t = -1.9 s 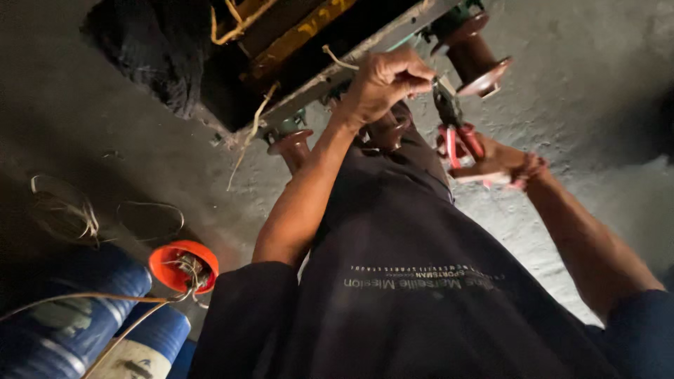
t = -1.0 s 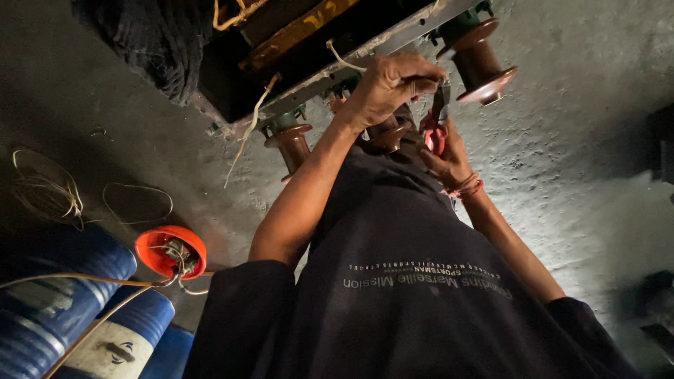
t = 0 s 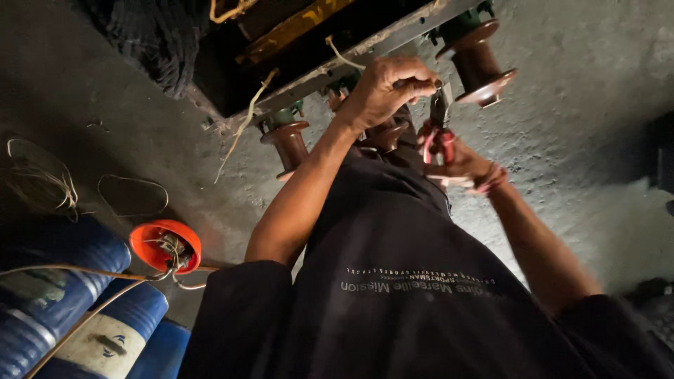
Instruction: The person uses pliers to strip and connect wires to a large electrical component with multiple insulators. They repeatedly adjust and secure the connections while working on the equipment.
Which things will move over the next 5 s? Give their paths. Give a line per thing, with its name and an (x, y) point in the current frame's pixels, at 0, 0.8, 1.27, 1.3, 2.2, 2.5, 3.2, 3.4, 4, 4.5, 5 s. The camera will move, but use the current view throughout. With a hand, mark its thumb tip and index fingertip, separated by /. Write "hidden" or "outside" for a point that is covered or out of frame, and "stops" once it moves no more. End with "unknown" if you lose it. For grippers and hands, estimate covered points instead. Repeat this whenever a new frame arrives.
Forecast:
red-handled pliers: (439, 126) (450, 119) (448, 122) (449, 124) (458, 57) (454, 52) (475, 102) (460, 106) (445, 77) (457, 74) (452, 81)
thin white wire with looped end: (361, 67) (333, 74) (380, 82) (383, 83) (379, 67) (379, 69) (360, 65) (348, 69) (342, 84) (342, 85) (348, 87)
left hand: (434, 87)/(438, 83) (400, 34)/(395, 41) (441, 56)/(445, 52) (447, 53)/(449, 52) (430, 32)/(421, 44) (427, 37)/(421, 48) (435, 31)/(439, 35) (427, 22)/(434, 17) (419, 33)/(424, 22) (417, 38)/(419, 28) (417, 34)/(421, 21)
right hand: (423, 173)/(419, 137) (444, 134)/(452, 125) (437, 143)/(438, 140) (437, 143)/(438, 141) (476, 53)/(444, 72) (454, 64)/(451, 55) (451, 120)/(460, 122) (437, 120)/(442, 124) (433, 102)/(444, 86) (452, 97)/(457, 83) (446, 107)/(448, 80)

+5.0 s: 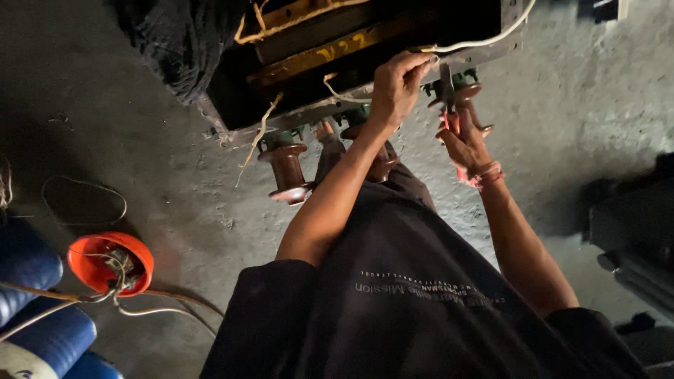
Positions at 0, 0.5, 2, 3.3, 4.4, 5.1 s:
red-handled pliers: (450, 111) (447, 107) (445, 127) (431, 136) (392, 179) (378, 199)
cream wire with bare end: (258, 137) (258, 137) (258, 137) (251, 121) hidden (260, 139)
left hand: (427, 64)/(431, 53) (429, 67)/(433, 57) (422, 66)/(425, 57) (259, 142)/(246, 133) (287, 119)/(294, 119) (312, 161)/(322, 157)
right hand: (443, 133)/(446, 110) (439, 127)/(443, 112) (436, 146)/(438, 135) (423, 150)/(423, 144) (358, 181)/(361, 173) (351, 194)/(368, 176)

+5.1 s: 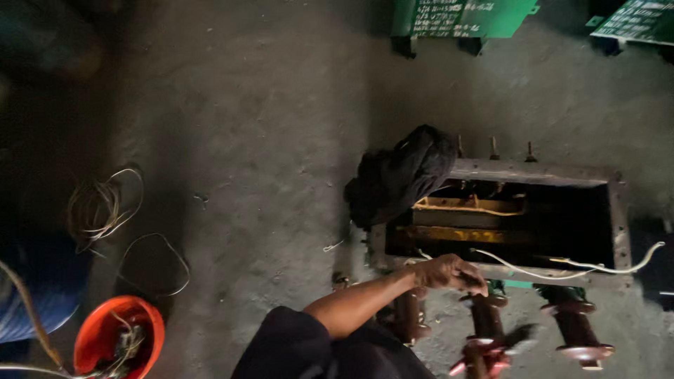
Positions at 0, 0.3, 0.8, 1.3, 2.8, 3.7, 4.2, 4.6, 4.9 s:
red-handled pliers: (495, 354) (497, 323) (497, 335) (496, 340) (501, 329) (514, 346) (506, 332) stops
cream wire with bare end: (425, 256) (439, 254) (442, 266) (445, 267) (453, 258) (471, 255) stops
left hand: (476, 290)/(482, 291) (487, 290)/(494, 287) (490, 306)/(499, 302) (493, 308)/(501, 305) (499, 297)/(511, 296) (512, 294)/(519, 296) stops
right hand: (468, 337)/(490, 328) (481, 330)/(502, 315) (492, 339)/(503, 325) (495, 342)/(502, 353) (482, 334)/(512, 332) (496, 343)/(515, 343) (497, 335)/(520, 334) (497, 334)/(515, 333) (498, 333)/(512, 333)

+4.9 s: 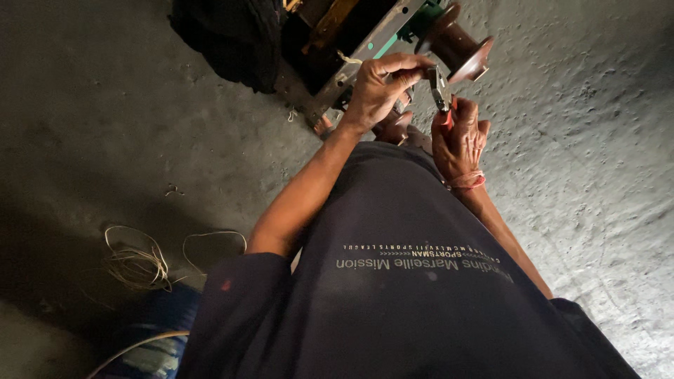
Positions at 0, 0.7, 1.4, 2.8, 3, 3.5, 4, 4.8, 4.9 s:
red-handled pliers: (444, 107) (448, 122) (431, 118) (434, 115) (424, 121) (441, 122) (424, 122) stops
cream wire with bare end: (357, 61) (357, 62) (356, 68) (356, 66) (353, 70) stops
left hand: (418, 73)/(428, 65) (416, 88)/(423, 78) (419, 81)/(429, 69) (416, 86)/(426, 72) (416, 85)/(426, 71) (410, 87)/(417, 76) (414, 83)/(419, 73) (412, 85)/(419, 77) (411, 87)/(418, 78)
right hand: (440, 115)/(454, 101) (442, 162)/(433, 135) (419, 142)/(427, 120) (420, 145)/(426, 122) (413, 143)/(421, 116) (435, 161)/(431, 128) (413, 145)/(413, 120) (408, 139)/(414, 117) (409, 141)/(413, 116)

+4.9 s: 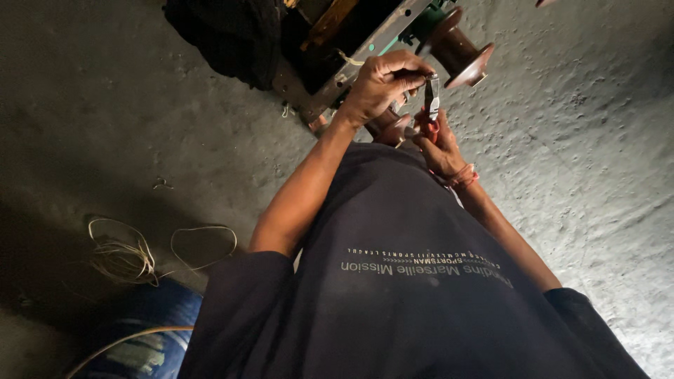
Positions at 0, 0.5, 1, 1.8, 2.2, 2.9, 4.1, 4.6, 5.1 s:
red-handled pliers: (432, 119) (427, 122) (433, 127) (435, 127) (435, 130) (434, 106) (466, 129) (448, 64) (445, 43)
cream wire with bare end: (359, 63) (361, 67) (360, 67) (359, 68) (359, 71) (353, 79) (352, 65) (353, 68) (363, 67)
left hand: (423, 82)/(431, 74) (426, 84)/(434, 75) (425, 85)/(434, 77) (424, 85)/(429, 80) (425, 85)/(426, 82) (419, 74)/(422, 70) (410, 18)/(400, 23) (403, 24)/(400, 21) (415, 27)/(415, 26)
right hand: (416, 138)/(420, 112) (408, 140)/(414, 117) (421, 144)/(421, 119) (423, 147)/(420, 127) (418, 154)/(419, 139) (425, 104)/(435, 94) (454, 133)/(454, 131) (442, 83)/(442, 76) (439, 64)/(439, 60)

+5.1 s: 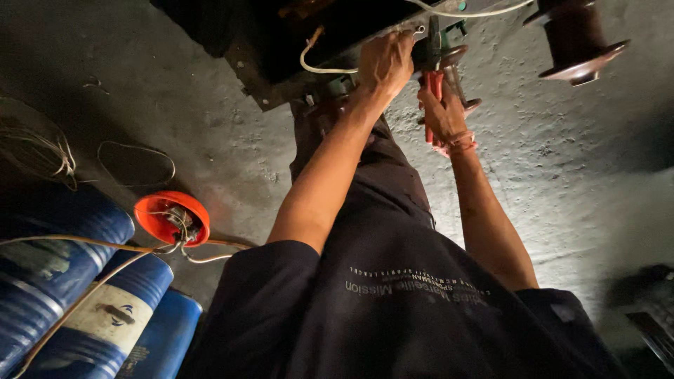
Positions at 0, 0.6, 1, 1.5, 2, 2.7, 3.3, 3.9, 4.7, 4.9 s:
red-handled pliers: (434, 72) (442, 103) (398, 109) (356, 89) (366, 94) (385, 87) (368, 106) (393, 97) (429, 119) (424, 129)
cream wire with bare end: (343, 71) (308, 69) (255, 86) (244, 87) (248, 84) (245, 86) (253, 86) (263, 86) (247, 91) (253, 93)
left hand: (408, 45)/(408, 42) (402, 71)/(388, 61) (308, 51)/(326, 45) (305, 59)/(310, 45) (317, 66)/(320, 54) (309, 68)/(310, 52) (321, 72)/(320, 48) (333, 77)/(334, 57) (308, 62)/(315, 47) (314, 60)/(325, 47)
right hand: (422, 94)/(424, 86) (429, 122)/(429, 113) (384, 129)/(384, 115) (352, 120)/(353, 98) (362, 113)/(363, 116) (372, 111)/(371, 98) (365, 138)/(361, 87) (391, 126)/(396, 119) (416, 122)/(417, 115) (408, 130)/(409, 126)

